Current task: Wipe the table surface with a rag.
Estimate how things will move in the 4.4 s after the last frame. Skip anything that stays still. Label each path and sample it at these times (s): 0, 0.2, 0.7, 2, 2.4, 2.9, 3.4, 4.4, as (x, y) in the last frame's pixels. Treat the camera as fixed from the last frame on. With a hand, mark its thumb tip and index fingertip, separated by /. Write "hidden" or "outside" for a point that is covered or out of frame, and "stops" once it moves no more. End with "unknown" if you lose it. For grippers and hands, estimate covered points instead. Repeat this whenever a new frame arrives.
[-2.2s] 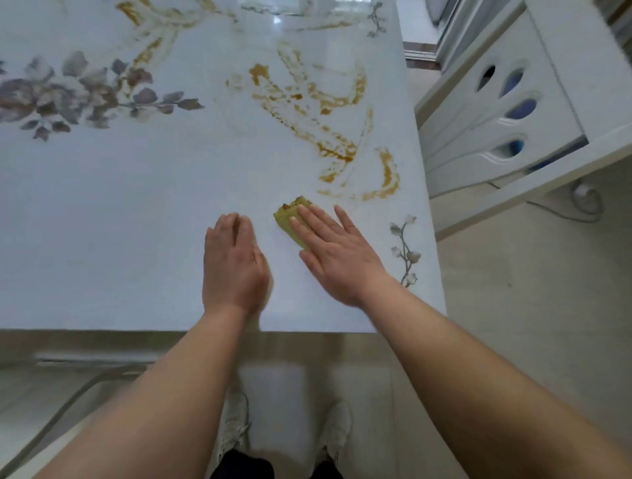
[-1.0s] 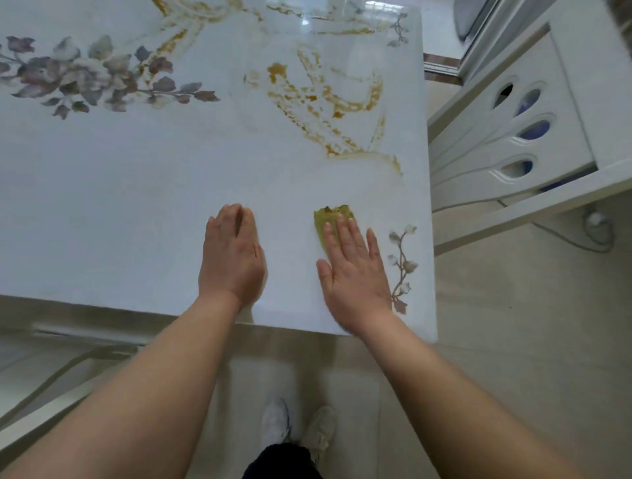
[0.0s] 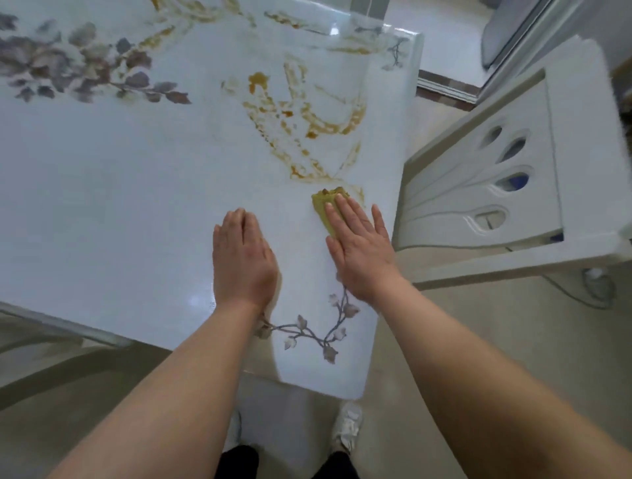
yellow-green rag: (331, 207) (357, 169) (273, 199) (298, 106) (191, 135) (244, 76) (204, 79) (94, 83)
left hand: (256, 244)/(249, 226) (256, 242)/(250, 221) (257, 236)/(244, 218) (198, 193)/(197, 181) (175, 180)/(170, 165) (176, 181)/(169, 163) (167, 174)/(161, 162) (99, 147)/(83, 131)
right hand: (330, 234)/(331, 201) (351, 192)/(355, 164) (290, 223)/(271, 197) (298, 126)/(295, 101) (212, 157)/(188, 134) (245, 99)/(239, 74) (211, 99)/(198, 72) (112, 100)/(88, 77)

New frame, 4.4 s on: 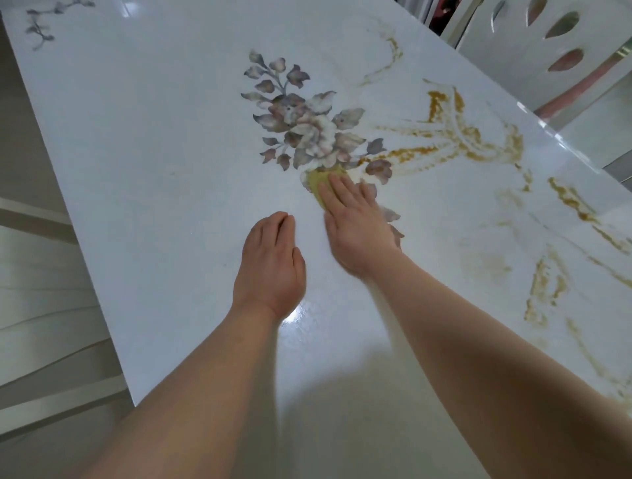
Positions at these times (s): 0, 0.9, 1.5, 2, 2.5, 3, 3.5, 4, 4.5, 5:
yellow-green rag: (327, 185) (362, 197) (208, 200) (145, 178) (180, 266) (222, 405) (222, 360) outside outside outside
left hand: (288, 249)/(286, 221) (245, 262)/(247, 233) (147, 292)/(145, 267) (150, 291)/(145, 265) (146, 310)/(132, 277) (186, 433)/(167, 391) (184, 463)/(159, 428) outside/(161, 476) outside outside
right hand: (330, 208)/(325, 175) (342, 223)/(362, 188) (216, 227)/(210, 188) (160, 204)/(140, 169) (202, 298)/(179, 264) (255, 445)/(219, 400) (245, 385)/(216, 344) outside/(234, 476) outside outside

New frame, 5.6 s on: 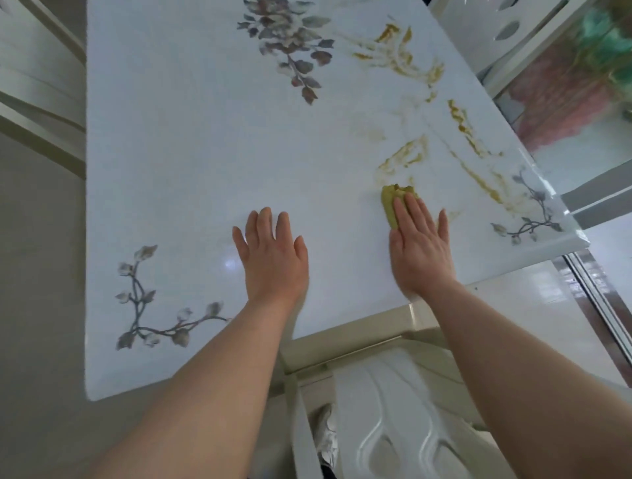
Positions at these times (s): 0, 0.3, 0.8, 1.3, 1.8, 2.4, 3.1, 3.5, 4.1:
yellow-green rag: (399, 203) (342, 203) (405, 176) (407, 213) (380, 228) (480, 165) (484, 164) (475, 207) (515, 164)
left hand: (292, 239)/(281, 221) (295, 238)/(282, 218) (291, 237)/(283, 220) (289, 238)/(281, 221) (294, 244)/(288, 229) (393, 231)/(381, 215) (395, 227)/(386, 213) (392, 230)/(380, 214) (454, 215)/(430, 206)
right hand: (395, 229)/(400, 197) (337, 233)/(339, 196) (397, 200)/(406, 170) (413, 243)/(409, 208) (383, 265)/(378, 226) (481, 190)/(479, 160) (490, 189)/(482, 160) (487, 241)/(472, 208) (528, 186)/(510, 160)

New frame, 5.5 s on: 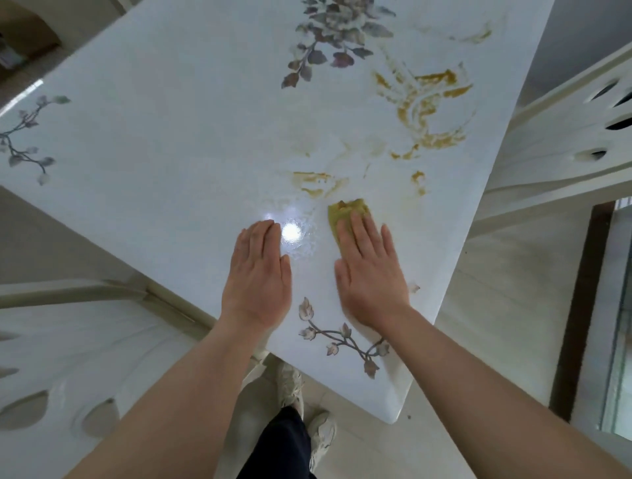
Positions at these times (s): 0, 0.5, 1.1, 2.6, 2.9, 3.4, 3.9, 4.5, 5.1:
yellow-green rag: (350, 220) (339, 158) (262, 149) (180, 194) (311, 193) (308, 210) (227, 146) (110, 119) (159, 223)
left hand: (280, 256)/(273, 229) (281, 253)/(272, 223) (245, 191)/(233, 171) (159, 245)/(132, 218) (208, 265)/(186, 236) (236, 266)/(211, 250) (152, 223)/(107, 211) (115, 203)/(73, 193) (178, 260)/(134, 256)
right hand: (340, 256)/(345, 216) (341, 184)/(339, 151) (273, 177)/(262, 152) (183, 229)/(179, 193) (310, 225)/(314, 188) (312, 244)/(302, 204) (228, 175)/(223, 140) (121, 145)/(104, 118) (196, 243)/(163, 231)

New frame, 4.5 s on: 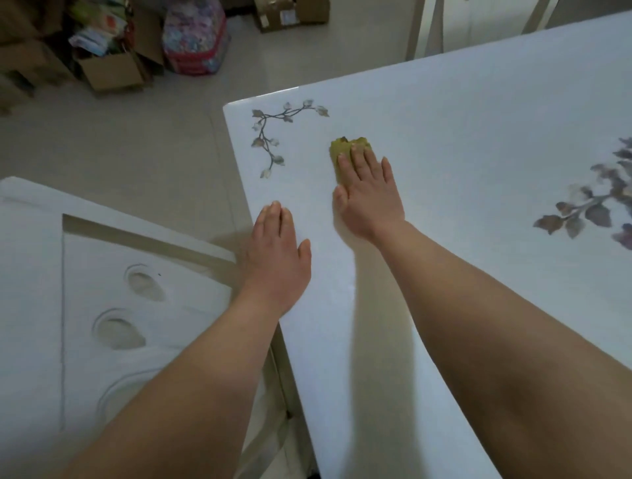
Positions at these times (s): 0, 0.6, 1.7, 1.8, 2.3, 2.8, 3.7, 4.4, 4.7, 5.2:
yellow-green rag: (351, 156) (328, 294) (429, 446) outside outside outside outside outside outside outside
left hand: (303, 236)/(279, 203) (317, 339)/(286, 304) outside outside outside outside/(520, 474) outside/(566, 431) (628, 414)/(601, 370) (623, 413)/(600, 371) (620, 413)/(597, 371)
right hand: (341, 184)/(345, 150) (345, 342)/(323, 297) outside/(417, 430) outside/(387, 474) outside outside outside outside outside outside

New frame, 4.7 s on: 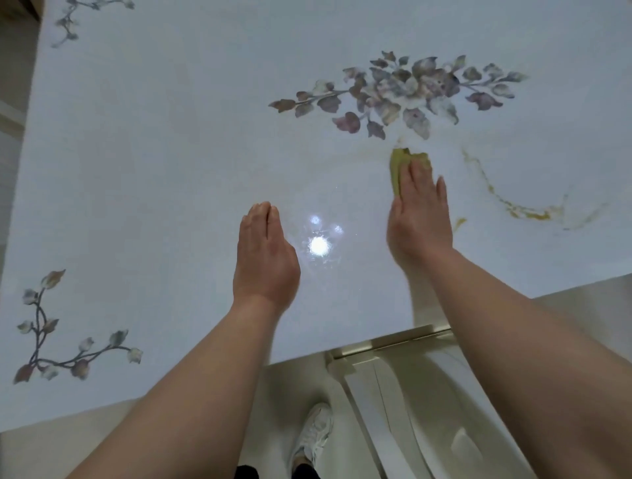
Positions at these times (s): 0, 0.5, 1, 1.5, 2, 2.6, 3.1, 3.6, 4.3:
yellow-green rag: (410, 169) (360, 206) (380, 226) (402, 232) (477, 198) (430, 127) (355, 131) (462, 98) (488, 169)
left hand: (273, 240)/(266, 208) (273, 240)/(266, 209) (276, 245)/(265, 212) (276, 247)/(272, 211) (341, 212)/(329, 184) (339, 214)/(329, 187) (341, 216)/(327, 188) (346, 212)/(330, 186) (346, 215)/(332, 188)
right hand: (402, 197)/(409, 160) (357, 241)/(356, 200) (360, 262)/(373, 222) (402, 272)/(400, 234) (467, 232)/(467, 194) (427, 154)/(426, 121) (359, 158)/(347, 129) (452, 123)/(458, 93) (479, 201)/(488, 165)

